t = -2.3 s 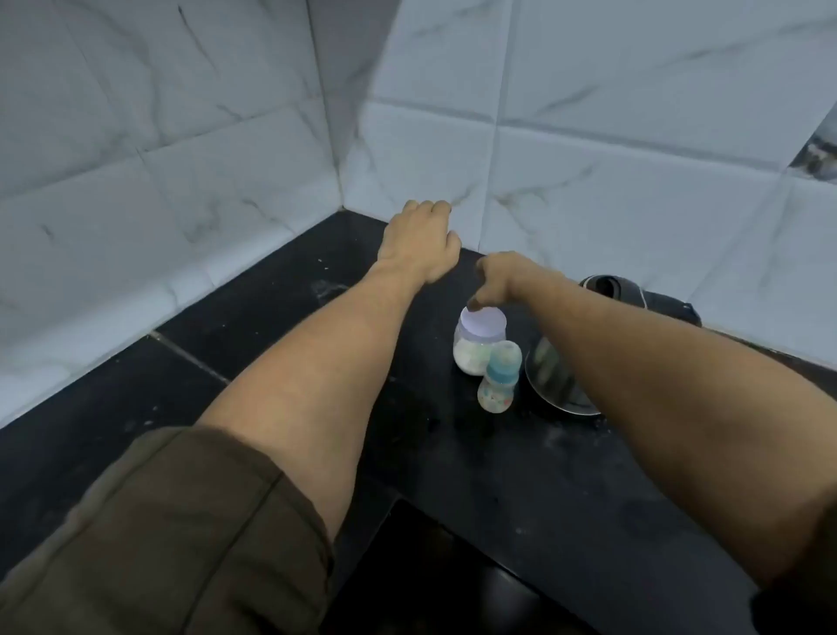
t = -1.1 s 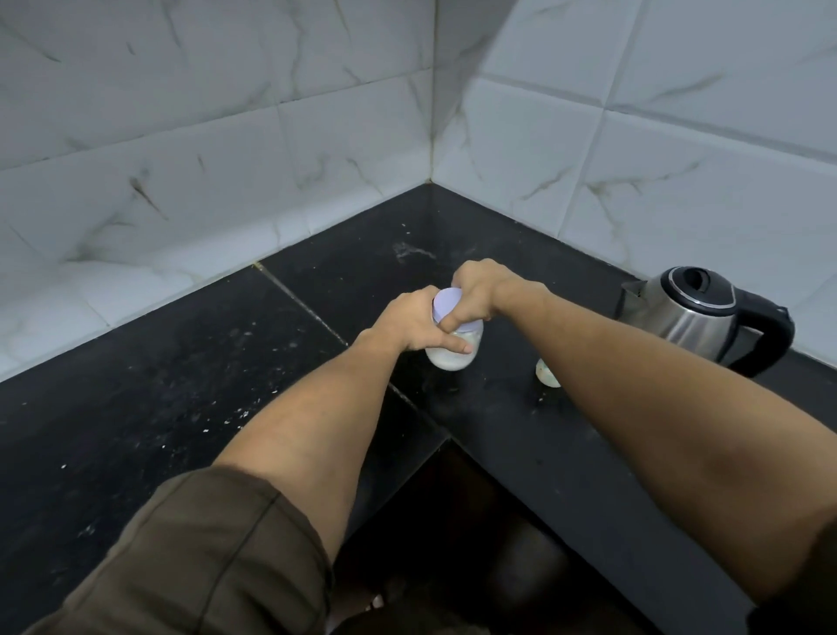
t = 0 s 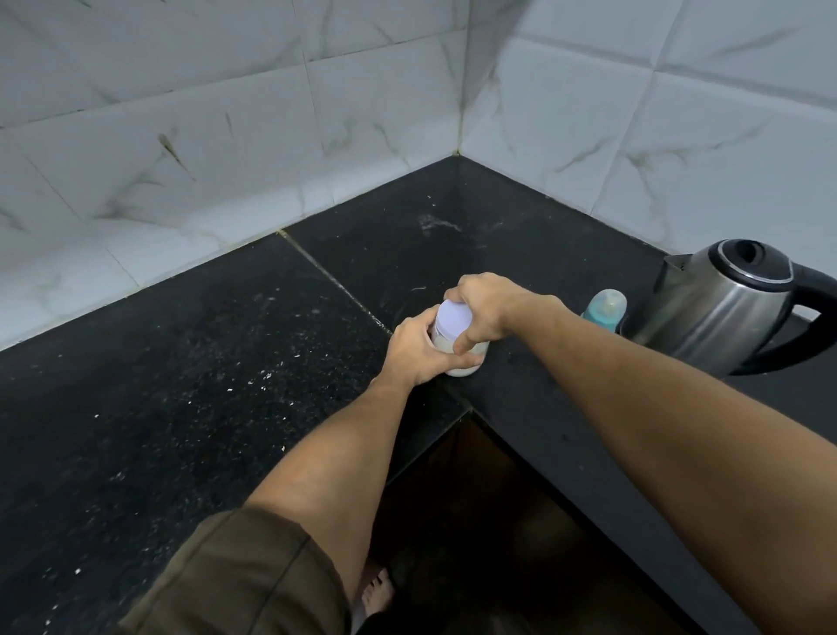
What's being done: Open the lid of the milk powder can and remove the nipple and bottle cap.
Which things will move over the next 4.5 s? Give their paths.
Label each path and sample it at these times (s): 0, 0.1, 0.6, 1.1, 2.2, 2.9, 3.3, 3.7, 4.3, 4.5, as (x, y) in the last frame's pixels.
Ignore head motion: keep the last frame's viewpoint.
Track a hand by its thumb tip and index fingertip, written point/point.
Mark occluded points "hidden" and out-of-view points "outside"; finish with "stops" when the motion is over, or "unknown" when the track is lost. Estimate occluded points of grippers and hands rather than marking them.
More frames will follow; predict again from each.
clear jar of milk powder: (460, 352) (459, 351) (459, 349) (463, 351) (465, 336) stops
lavender jar lid: (455, 318) (454, 317) (456, 316) (460, 314) (459, 257) (430, 303) (437, 310) stops
printed baby bottle: (579, 349) (579, 349) (579, 349) (579, 349) (579, 349) (579, 349) (579, 349) (578, 347) (586, 358) (587, 363)
clear dome bottle cap: (607, 306) (607, 306) (607, 306) (607, 306) (607, 306) (607, 306) (607, 306) (606, 305) (640, 308) (645, 315)
nipple with turquoise ring: (600, 318) (600, 318) (600, 318) (600, 318) (600, 318) (600, 318) (600, 318) (606, 320) (627, 327) (631, 331)
left hand: (480, 362)/(457, 321) (481, 361)/(457, 322) (473, 361)/(448, 318) (481, 360)/(456, 325) (464, 380)/(433, 302) (386, 310)/(375, 274) (492, 248)/(487, 206) (601, 314)/(575, 254) (640, 347)/(616, 326) (643, 359)/(618, 339)
right hand: (457, 351)/(455, 312) (457, 349)/(451, 308) (448, 347)/(452, 306) (457, 343)/(466, 315) (454, 279)/(472, 257) (441, 318)/(452, 305) (549, 263)/(563, 251) (595, 325)/(602, 298) (624, 325)/(639, 316) (635, 340)/(636, 321)

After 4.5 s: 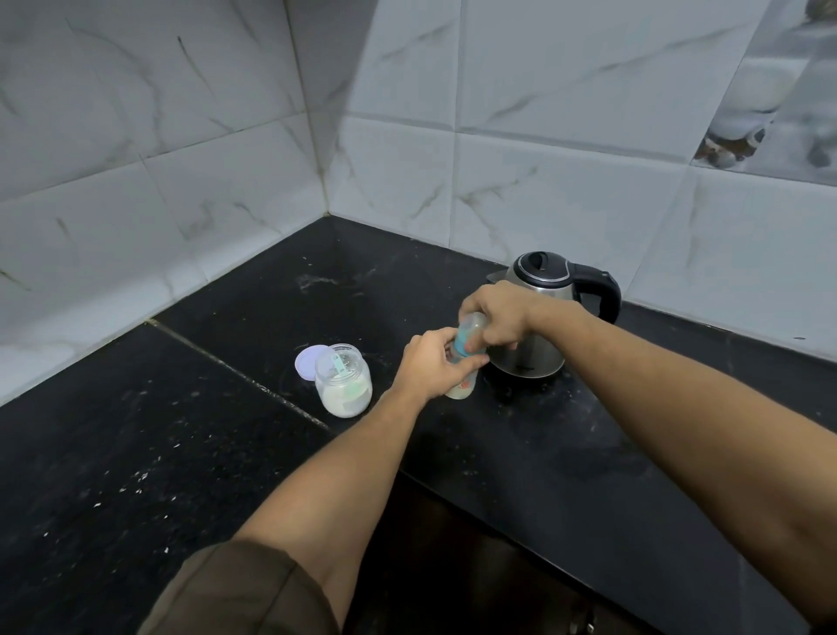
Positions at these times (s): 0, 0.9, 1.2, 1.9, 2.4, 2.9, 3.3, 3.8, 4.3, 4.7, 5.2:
printed baby bottle: (460, 377) (457, 378) (461, 381) (456, 370) (456, 374) (449, 369) (447, 367) (448, 372) (439, 361) (444, 371) (442, 384)
clear dome bottle cap: (472, 327) (532, 429) stops
nipple with turquoise ring: (464, 343) (461, 345) (467, 348) (466, 336) (472, 345) (461, 339) (462, 340) (472, 338) (509, 459) (524, 471) (523, 469)
left hand: (484, 363)/(467, 351) (479, 360)/(452, 343) (484, 367)/(457, 345) (479, 370)/(465, 360) (472, 381)/(466, 369) (463, 371)/(455, 360) (461, 372)/(456, 349) (460, 381)/(451, 358) (460, 361)/(440, 355) (467, 374)/(445, 367) (468, 386)/(416, 353)
right hand: (471, 349)/(470, 333) (543, 436)/(536, 422) (509, 377)/(501, 346) (456, 349)/(465, 332) (457, 360)/(478, 345) (461, 356)/(461, 334) (444, 345)/(462, 325) (478, 355)/(458, 336) (522, 478)/(508, 444) (503, 473)/(494, 428) (494, 408)/(489, 392)

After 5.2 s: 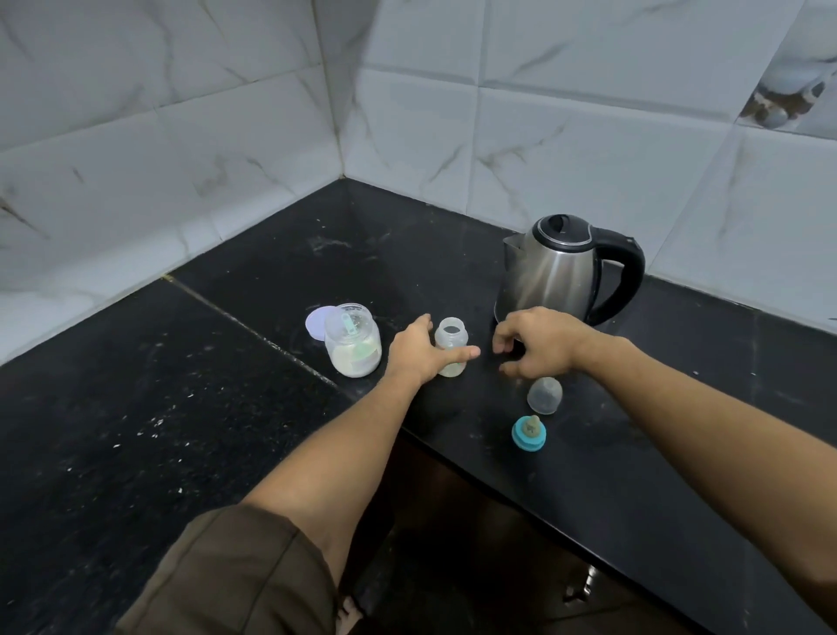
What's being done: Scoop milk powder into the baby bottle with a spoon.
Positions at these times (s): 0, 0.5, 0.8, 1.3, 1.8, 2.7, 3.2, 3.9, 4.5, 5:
clear jar of milk powder: (353, 342) (353, 342) (353, 342) (351, 341) (352, 286) (397, 229) (414, 218) (419, 210) (422, 214) (419, 244)
small mint green scoop: (349, 325) (349, 325) (349, 325) (345, 322) (366, 287) (402, 225) (423, 214) (433, 205) (438, 210) (462, 234)
left hand: (478, 350)/(426, 317) (331, 274)/(319, 251) (319, 333)/(320, 294) (360, 363)/(357, 326) (361, 308)/(361, 265) (408, 257)/(401, 205) (424, 248)/(416, 203) (431, 237)/(424, 192) (431, 242)/(425, 196) (431, 272)/(420, 225)
right hand: (503, 373)/(499, 357) (389, 295)/(383, 303) (353, 312)/(359, 315) (347, 327)/(358, 326) (355, 271)/(357, 279) (415, 226)/(415, 222) (444, 214)/(456, 216) (455, 205)/(455, 210) (459, 212)/(459, 219) (481, 242)/(480, 242)

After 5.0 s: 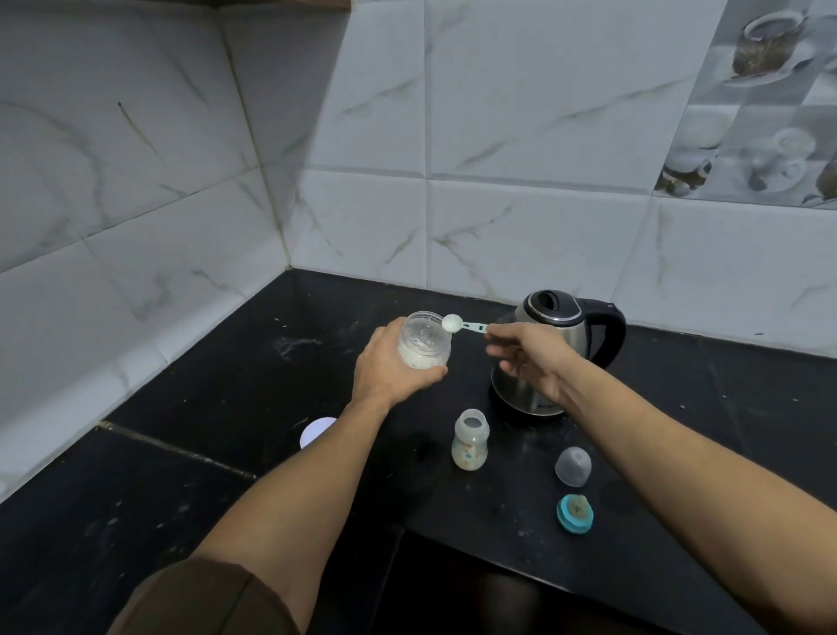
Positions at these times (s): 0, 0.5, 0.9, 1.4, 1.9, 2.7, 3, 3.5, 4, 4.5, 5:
clear jar of milk powder: (424, 343) (411, 401) (412, 417) (408, 416) (408, 415) (409, 415) (405, 413) (387, 448) (374, 437) stops
small mint green scoop: (464, 326) (479, 372) (482, 396) (483, 414) (482, 414) (482, 377) (420, 384) (380, 432) stops
left hand: (446, 370)/(420, 323) (441, 419)/(403, 385) (446, 437)/(399, 403) (440, 437)/(396, 401) (440, 435)/(399, 400) (441, 436)/(401, 400) (436, 440)/(402, 396) (416, 471)/(383, 427) (415, 462)/(324, 399) (484, 450)/(441, 364) (476, 465)/(474, 419)
right hand: (487, 332)/(485, 332) (508, 379)/(503, 380) (512, 400)/(508, 406) (507, 419)/(504, 421) (510, 428)/(510, 423) (510, 374)/(507, 380) (443, 378)/(443, 390) (408, 391)/(405, 395) (430, 379)/(426, 384) (524, 289)/(517, 300) (586, 302)/(605, 304)

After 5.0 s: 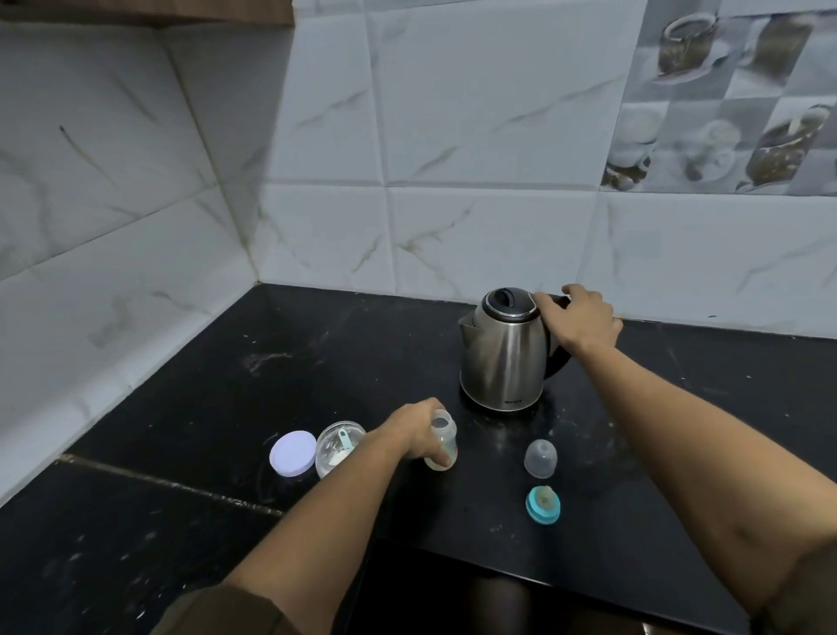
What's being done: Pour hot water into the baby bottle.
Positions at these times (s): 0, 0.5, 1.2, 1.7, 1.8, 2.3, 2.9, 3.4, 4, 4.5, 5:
printed baby bottle: (442, 441) (450, 388) (450, 358) (462, 340) (464, 332) (470, 317) (470, 310) stops
steel electric kettle: (504, 352) (506, 352) (514, 352) (533, 323) (538, 315) (557, 304) (560, 289) (566, 286) stops
left hand: (445, 464)/(443, 419) (466, 391)/(443, 381) (467, 362)/(451, 343) (484, 342)/(462, 319) (488, 335)/(460, 312) (486, 324)/(469, 296) (482, 317)/(465, 292) (489, 320)/(465, 287) stops
right hand: (540, 296)/(560, 297) (546, 286)/(550, 309) (568, 291)/(570, 321) (573, 250)/(590, 274) (578, 241)/(594, 265) (584, 219)/(600, 247) (572, 198)/(588, 231) (570, 191)/(587, 226) (566, 188)/(583, 226) stops

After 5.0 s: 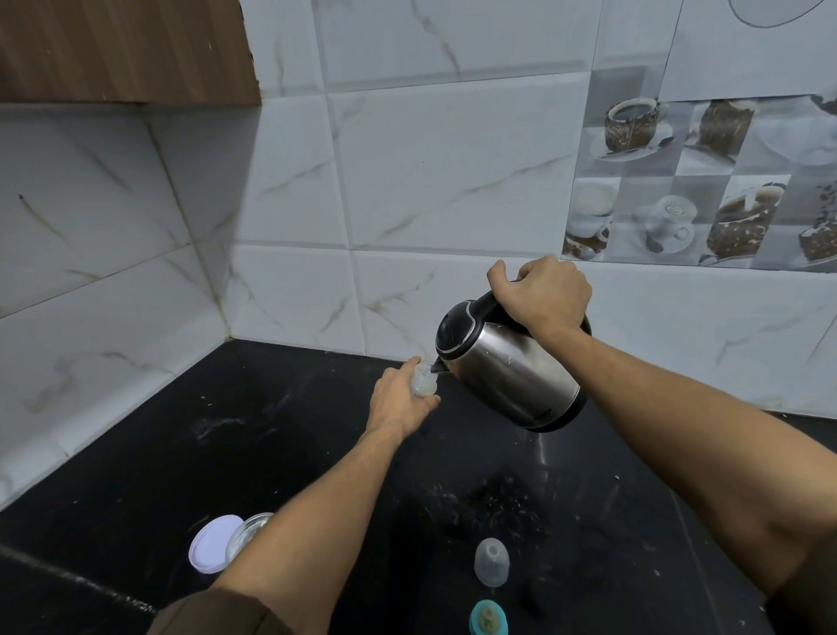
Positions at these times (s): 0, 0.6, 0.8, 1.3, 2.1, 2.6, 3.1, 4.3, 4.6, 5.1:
left hand: (436, 397)/(414, 356) (439, 398)/(416, 357) (438, 399)/(417, 358) (441, 397)/(419, 357) (443, 398)/(421, 358) (444, 398)/(423, 358) (444, 401)/(426, 362) (446, 402)/(427, 362) (447, 404)/(430, 365) (458, 390)/(435, 360)
right hand: (503, 265)/(526, 301) (505, 265)/(529, 302) (506, 266)/(529, 303) (507, 263)/(530, 300) (507, 263)/(529, 301) (507, 265)/(532, 302) (507, 268)/(530, 305) (507, 266)/(529, 305) (506, 267)/(529, 306) (551, 280)/(561, 314)

